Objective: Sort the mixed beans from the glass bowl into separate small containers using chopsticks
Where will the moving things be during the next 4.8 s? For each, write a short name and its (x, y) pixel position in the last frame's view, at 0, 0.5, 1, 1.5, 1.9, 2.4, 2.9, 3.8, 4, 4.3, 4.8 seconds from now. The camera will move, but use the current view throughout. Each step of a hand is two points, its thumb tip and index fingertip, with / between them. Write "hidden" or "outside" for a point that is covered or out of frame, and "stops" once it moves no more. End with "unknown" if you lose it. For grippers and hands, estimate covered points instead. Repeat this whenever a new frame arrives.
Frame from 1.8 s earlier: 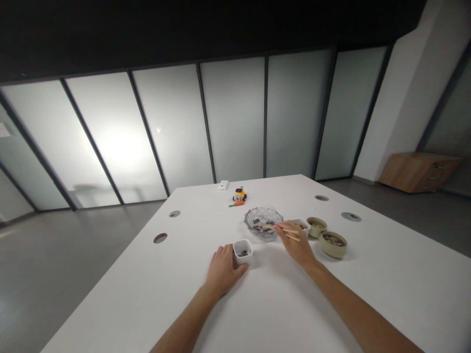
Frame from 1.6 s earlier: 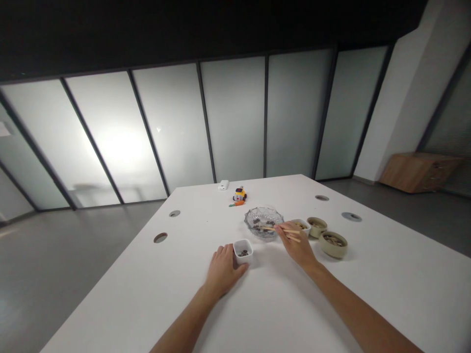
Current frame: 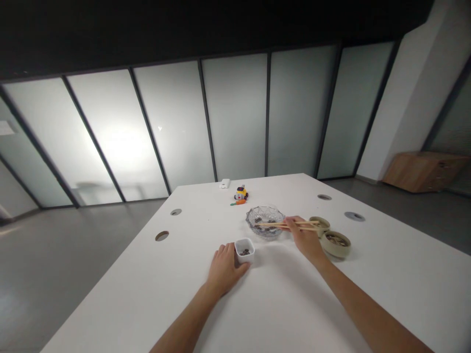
pair of wooden chopsticks: (288, 226) (281, 233) (279, 232) (281, 232) (279, 232) (279, 233) (278, 231) (279, 230) stops
right hand: (284, 218)/(281, 225) (274, 229)/(272, 233) (273, 230)/(270, 234) (275, 228)/(272, 232) stops

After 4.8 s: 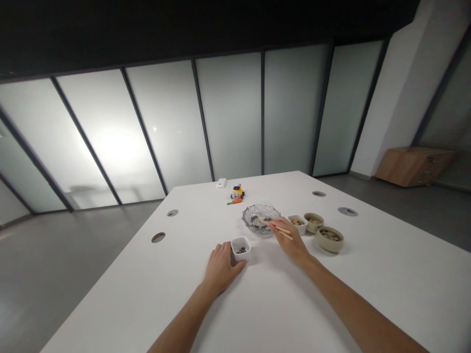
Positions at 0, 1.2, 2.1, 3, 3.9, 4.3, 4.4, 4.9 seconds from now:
pair of wooden chopsticks: (277, 227) (284, 221) (267, 212) (265, 208) (265, 213) stops
small white square cup of dark beans: (241, 249) (232, 245) (237, 244) stops
left hand: (242, 262)/(234, 256) (234, 256)/(227, 247) (238, 256)/(232, 250) stops
right hand: (270, 225)/(267, 228) (283, 212)/(277, 218) (260, 207)/(260, 216) (260, 199)/(261, 210) (259, 209)/(258, 216) (259, 209)/(258, 215) (260, 207)/(259, 215) (257, 211)/(256, 219)

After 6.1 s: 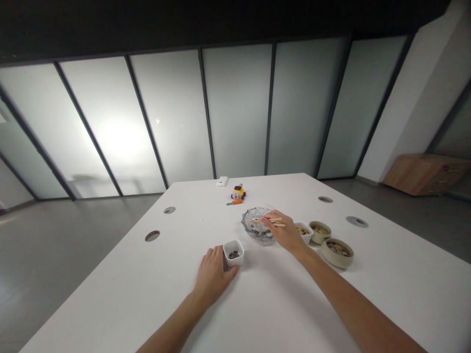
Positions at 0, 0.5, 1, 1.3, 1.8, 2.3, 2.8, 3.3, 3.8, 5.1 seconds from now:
right hand: (262, 217)/(261, 224) (260, 219)/(260, 227) (263, 217)/(263, 225) (268, 214)/(270, 224) (268, 213)/(270, 224) (267, 215)/(268, 223) (266, 216)/(267, 223) (268, 214)/(269, 223) (267, 217)/(266, 224) (266, 219)/(266, 227)

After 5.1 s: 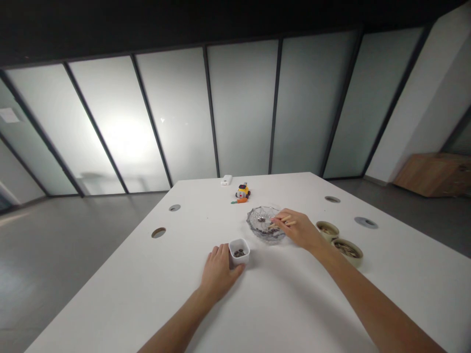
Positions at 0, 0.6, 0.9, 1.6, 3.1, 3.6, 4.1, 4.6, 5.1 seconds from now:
right hand: (273, 218)/(272, 226) (279, 208)/(277, 216) (272, 211)/(271, 220) (275, 219)/(272, 224) (272, 222)/(271, 225) (274, 220)/(274, 224) (274, 219)/(272, 223) (273, 221)/(269, 225) (275, 218)/(273, 222)

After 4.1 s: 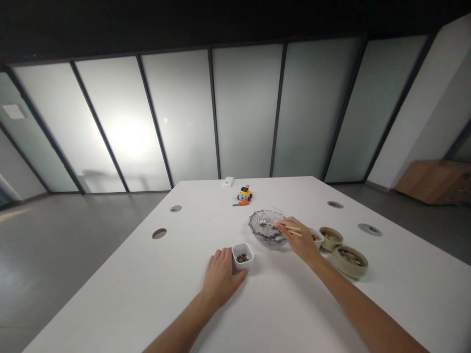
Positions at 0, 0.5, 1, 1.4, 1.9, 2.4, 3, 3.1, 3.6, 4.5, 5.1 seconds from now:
right hand: (278, 224)/(276, 228) (277, 226)/(273, 230) (280, 223)/(277, 227) (277, 225)/(275, 230) (279, 224)/(275, 229) (277, 224)/(274, 230) (278, 226)/(275, 231) (279, 224)/(277, 228) (286, 215)/(284, 221) (279, 220)/(277, 225) (277, 225)/(275, 229)

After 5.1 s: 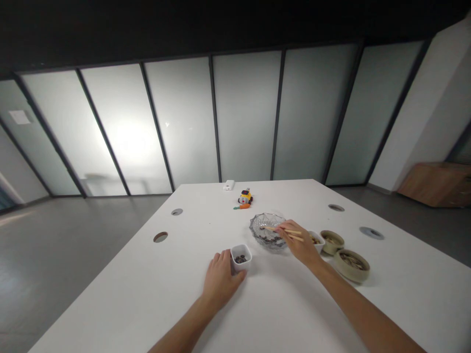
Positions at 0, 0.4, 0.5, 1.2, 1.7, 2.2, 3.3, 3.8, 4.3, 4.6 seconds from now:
right hand: (277, 228)/(275, 232) (274, 232)/(272, 237) (273, 232)/(271, 237) (274, 234)/(270, 238) (275, 232)/(272, 237) (283, 221)/(281, 227) (281, 216)/(277, 225) (279, 222)/(277, 227) stops

